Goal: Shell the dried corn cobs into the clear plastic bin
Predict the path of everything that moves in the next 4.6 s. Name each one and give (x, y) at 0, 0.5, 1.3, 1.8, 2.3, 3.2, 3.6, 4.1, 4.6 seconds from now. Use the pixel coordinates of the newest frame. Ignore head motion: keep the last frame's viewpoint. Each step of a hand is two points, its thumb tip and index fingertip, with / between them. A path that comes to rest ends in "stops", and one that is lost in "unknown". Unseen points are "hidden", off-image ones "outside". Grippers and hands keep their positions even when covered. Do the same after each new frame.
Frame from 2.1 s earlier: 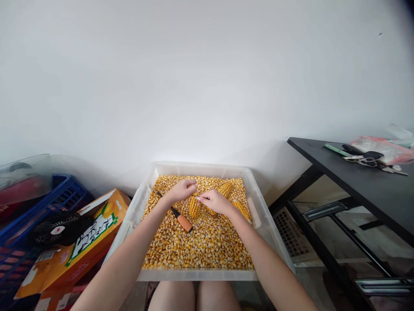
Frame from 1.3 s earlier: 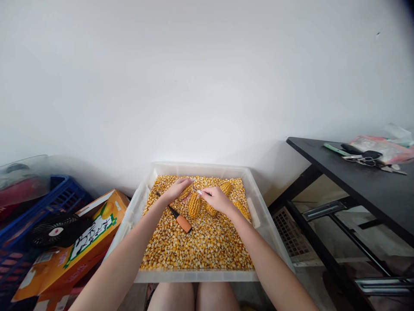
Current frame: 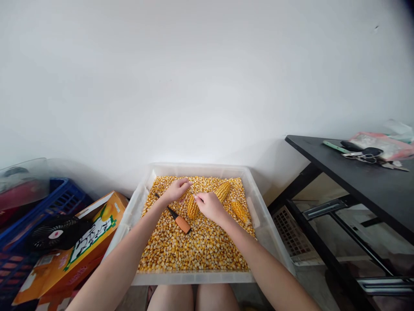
left hand: (192, 183)/(186, 189) (187, 177)/(188, 184) (189, 178)/(190, 185) (191, 180)/(191, 187) (193, 191)/(190, 196) (193, 187)/(191, 192) (193, 187)/(191, 193) (197, 198)/(194, 201) (191, 184)/(191, 191)

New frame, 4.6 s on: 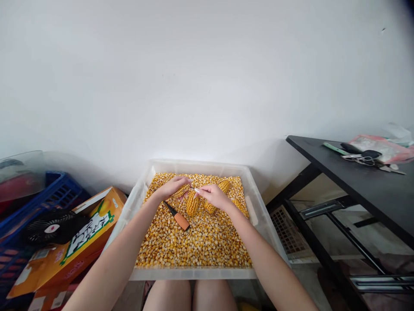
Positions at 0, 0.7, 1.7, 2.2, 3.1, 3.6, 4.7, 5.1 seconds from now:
partly shelled dried corn cob: (182, 191) (180, 200) (183, 189) (184, 190) (183, 202) (182, 192) (184, 201) (182, 193)
left hand: (191, 181)/(191, 188) (193, 198)/(189, 202) (194, 178)/(189, 187) (195, 178)/(188, 189) (194, 200)/(189, 207) (191, 181)/(186, 190) (194, 196)/(190, 202) (191, 184)/(187, 192)
right hand: (196, 191)/(195, 198) (194, 201)/(194, 208) (196, 188)/(194, 195) (194, 190)/(191, 197) (194, 207)/(192, 211) (195, 192)/(193, 200) (191, 207)/(191, 212) (195, 194)/(195, 201)

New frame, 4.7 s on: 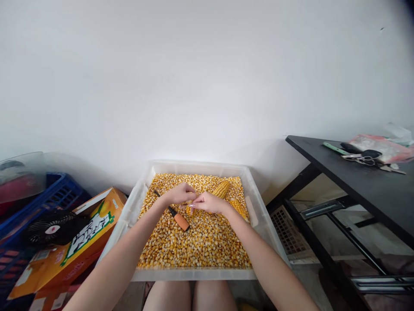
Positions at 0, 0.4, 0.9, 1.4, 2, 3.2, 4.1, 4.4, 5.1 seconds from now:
partly shelled dried corn cob: (184, 202) (182, 194) (183, 196) (186, 203) (182, 189) (186, 194) (183, 192) (183, 193) (187, 200)
left hand: (194, 197)/(190, 203) (191, 185)/(187, 193) (192, 191)/(188, 199) (194, 196)/(188, 201) (192, 174)/(191, 183) (196, 186)/(191, 191) (191, 181)/(187, 186) (191, 181)/(187, 186) (196, 196)/(193, 200)
right hand: (191, 207)/(191, 213) (195, 194)/(195, 202) (193, 197)/(193, 205) (190, 213)/(191, 218) (191, 194)/(190, 201) (192, 201)/(192, 208) (193, 197)/(195, 205) (194, 195)/(198, 203) (193, 206)/(193, 211)

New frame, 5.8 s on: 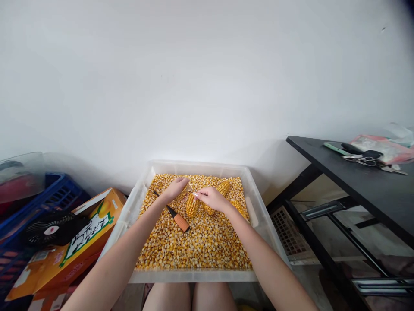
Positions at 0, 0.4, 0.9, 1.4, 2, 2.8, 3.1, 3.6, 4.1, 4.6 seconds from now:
partly shelled dried corn cob: (182, 192) (186, 200) (187, 202) (183, 192) (185, 199) (182, 195) (182, 196) (187, 204) (181, 190) (182, 193)
left hand: (189, 179)/(186, 186) (194, 191)/(188, 195) (195, 197)/(190, 200) (190, 182)/(186, 189) (193, 191)/(187, 195) (191, 184)/(185, 189) (190, 185)/(185, 189) (196, 194)/(192, 198) (190, 176)/(189, 182) (190, 181)/(190, 185)
right hand: (194, 195)/(194, 202) (192, 204)/(193, 210) (192, 208)/(193, 213) (194, 195)/(195, 203) (192, 203)/(192, 209) (194, 198)/(194, 205) (191, 199)/(195, 207) (190, 218)/(196, 223) (190, 198)/(190, 205) (189, 199)/(189, 207)

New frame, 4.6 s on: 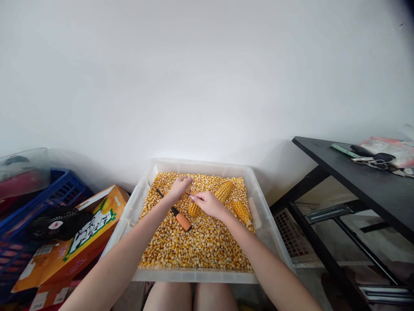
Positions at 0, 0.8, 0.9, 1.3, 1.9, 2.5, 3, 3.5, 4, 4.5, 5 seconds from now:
partly shelled dried corn cob: (184, 192) (188, 197) (185, 194) (183, 191) (187, 196) (185, 190) (182, 189) (186, 194) (191, 199) (185, 189) (185, 189)
left hand: (193, 180)/(192, 184) (196, 187)/(192, 193) (193, 182)/(190, 188) (188, 178)/(190, 183) (195, 182)/(191, 188) (191, 177)/(193, 183) (186, 176)/(188, 180) (192, 180)/(191, 186) (200, 194)/(195, 199) (191, 178)/(190, 183) (190, 177)/(191, 183)
right hand: (192, 198)/(192, 206) (194, 204)/(194, 210) (194, 203)/(194, 209) (192, 199)/(193, 207) (192, 200)/(192, 207) (195, 197)/(195, 205) (192, 198)/(191, 206) (192, 201)/(195, 210) (192, 208)/(192, 213) (193, 201)/(195, 208) (192, 197)/(195, 206)

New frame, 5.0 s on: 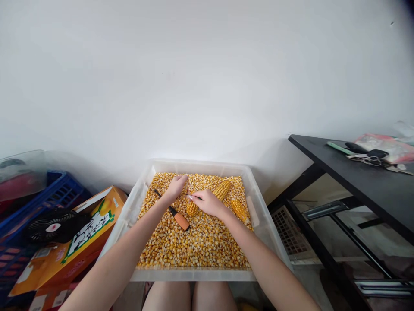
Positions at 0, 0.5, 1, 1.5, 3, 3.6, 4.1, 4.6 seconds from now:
partly shelled dried corn cob: (183, 189) (186, 196) (187, 199) (186, 196) (189, 200) (178, 184) stops
left hand: (188, 177)/(189, 183) (193, 184)/(189, 189) (196, 190)/(192, 195) (193, 184)/(190, 189) (196, 197)/(192, 200) (177, 170)/(179, 174) (178, 172)/(179, 175) (181, 174)/(183, 177)
right hand: (190, 197)/(193, 206) (191, 202)/(192, 208) (190, 206)/(190, 210) (189, 205)/(190, 210) (188, 211)/(189, 215) (190, 195)/(190, 203) (187, 195)/(184, 203) (186, 198)/(184, 205)

